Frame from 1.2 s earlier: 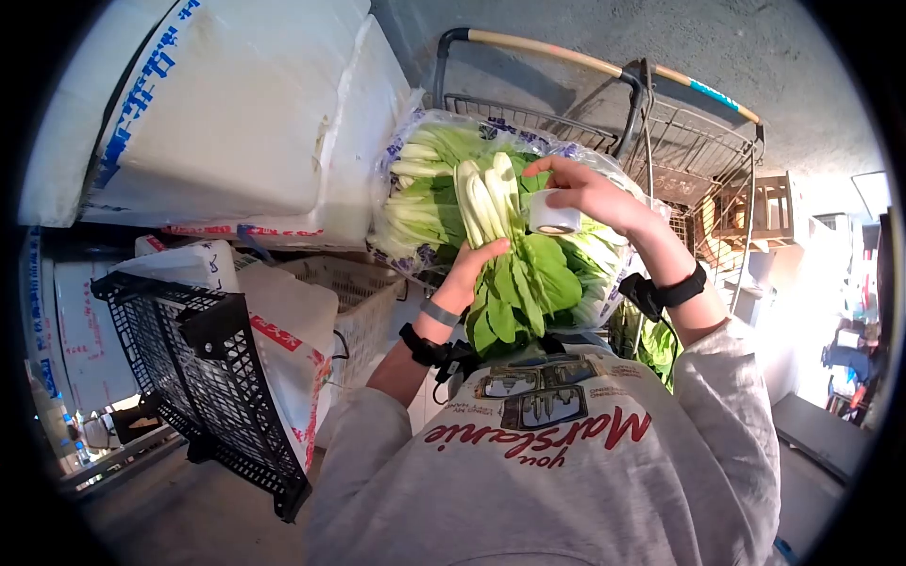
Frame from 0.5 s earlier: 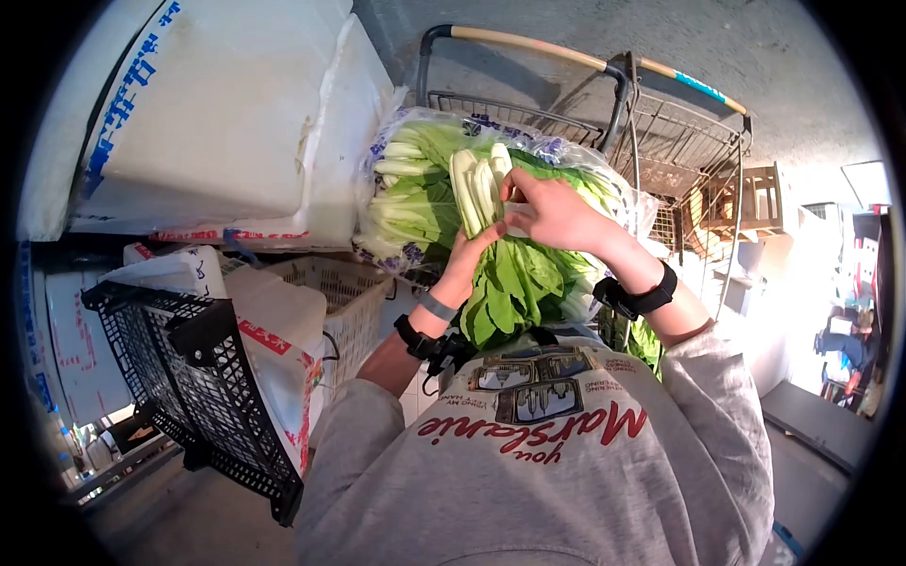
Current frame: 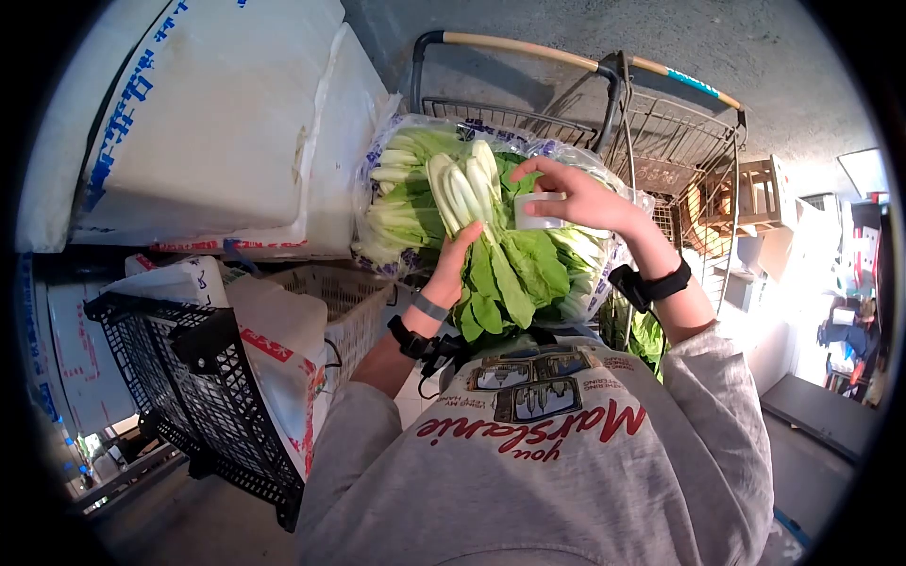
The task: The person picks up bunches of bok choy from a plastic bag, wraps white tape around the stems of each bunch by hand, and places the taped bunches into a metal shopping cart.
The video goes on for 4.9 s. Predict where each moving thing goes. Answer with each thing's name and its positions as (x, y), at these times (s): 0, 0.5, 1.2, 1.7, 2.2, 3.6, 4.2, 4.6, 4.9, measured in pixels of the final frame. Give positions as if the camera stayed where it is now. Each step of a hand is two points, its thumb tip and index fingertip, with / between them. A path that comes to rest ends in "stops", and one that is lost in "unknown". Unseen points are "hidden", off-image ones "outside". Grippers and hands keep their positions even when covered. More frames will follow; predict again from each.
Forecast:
bunch of bok choy: (486, 238) (501, 251) (534, 296) (510, 296) (517, 289) (500, 270) (528, 310) (525, 305) (532, 278)
roll of white tape: (539, 211) (543, 257) (537, 242) (561, 246) (562, 268) (535, 283) (548, 253) (565, 210) (618, 232)
left hand: (478, 220)/(486, 211) (494, 249)/(496, 214) (533, 312)/(539, 273) (533, 303)/(535, 268) (531, 293)/(522, 265) (510, 269)/(501, 245) (532, 324)/(535, 293) (535, 326)/(523, 287) (542, 301)/(519, 253)
right hand: (532, 207)/(519, 179) (553, 267)/(520, 219) (549, 224)/(532, 215) (563, 251)/(575, 222) (555, 278)/(577, 236) (535, 304)/(546, 245) (557, 277)/(549, 238) (598, 213)/(566, 175) (629, 245)/(612, 189)

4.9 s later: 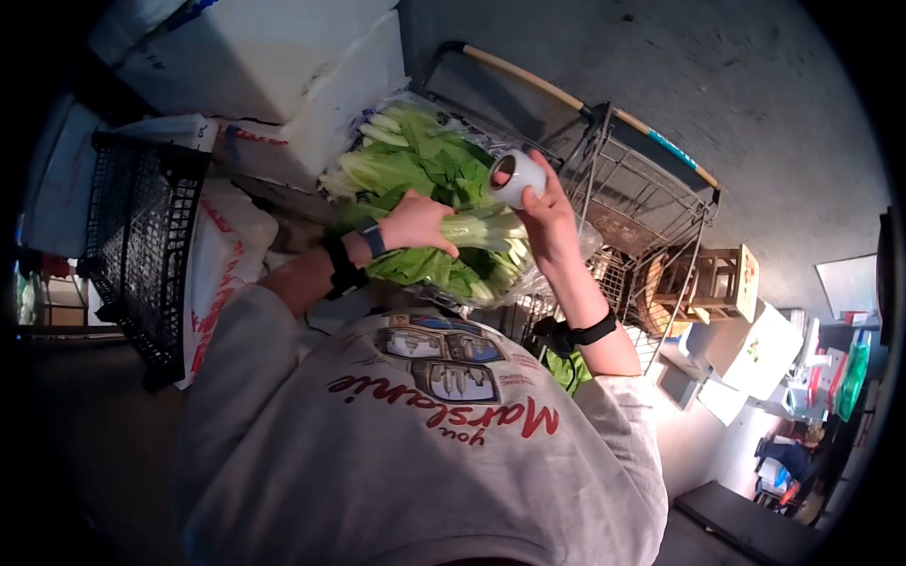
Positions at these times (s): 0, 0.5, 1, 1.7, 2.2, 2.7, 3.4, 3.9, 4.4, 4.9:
bunch of bok choy: (447, 235) (474, 248) (433, 204) (425, 216) (441, 209) (444, 184) (427, 205) (427, 266) (391, 322) (493, 410)
roll of white tape: (517, 178) (500, 215) (478, 238) (477, 164) (471, 192) (491, 200) (485, 212) (479, 216) stops
left hand: (449, 255)/(445, 214) (477, 256)/(466, 227) (433, 201)/(436, 185) (432, 234)/(426, 196) (451, 199)/(443, 169) (436, 166)/(455, 162) (424, 214)/(447, 181) (417, 290)/(432, 241) (379, 287)/(387, 261) (508, 378)/(516, 363)
right hand: (518, 179)/(524, 151) (504, 229)/(530, 173) (474, 251)/(486, 188) (494, 151)/(487, 132) (465, 205)/(478, 149) (481, 219)/(493, 168) (494, 237)/(471, 183) (473, 223)/(456, 191) (381, 312)/(408, 228) (498, 395)/(525, 357)

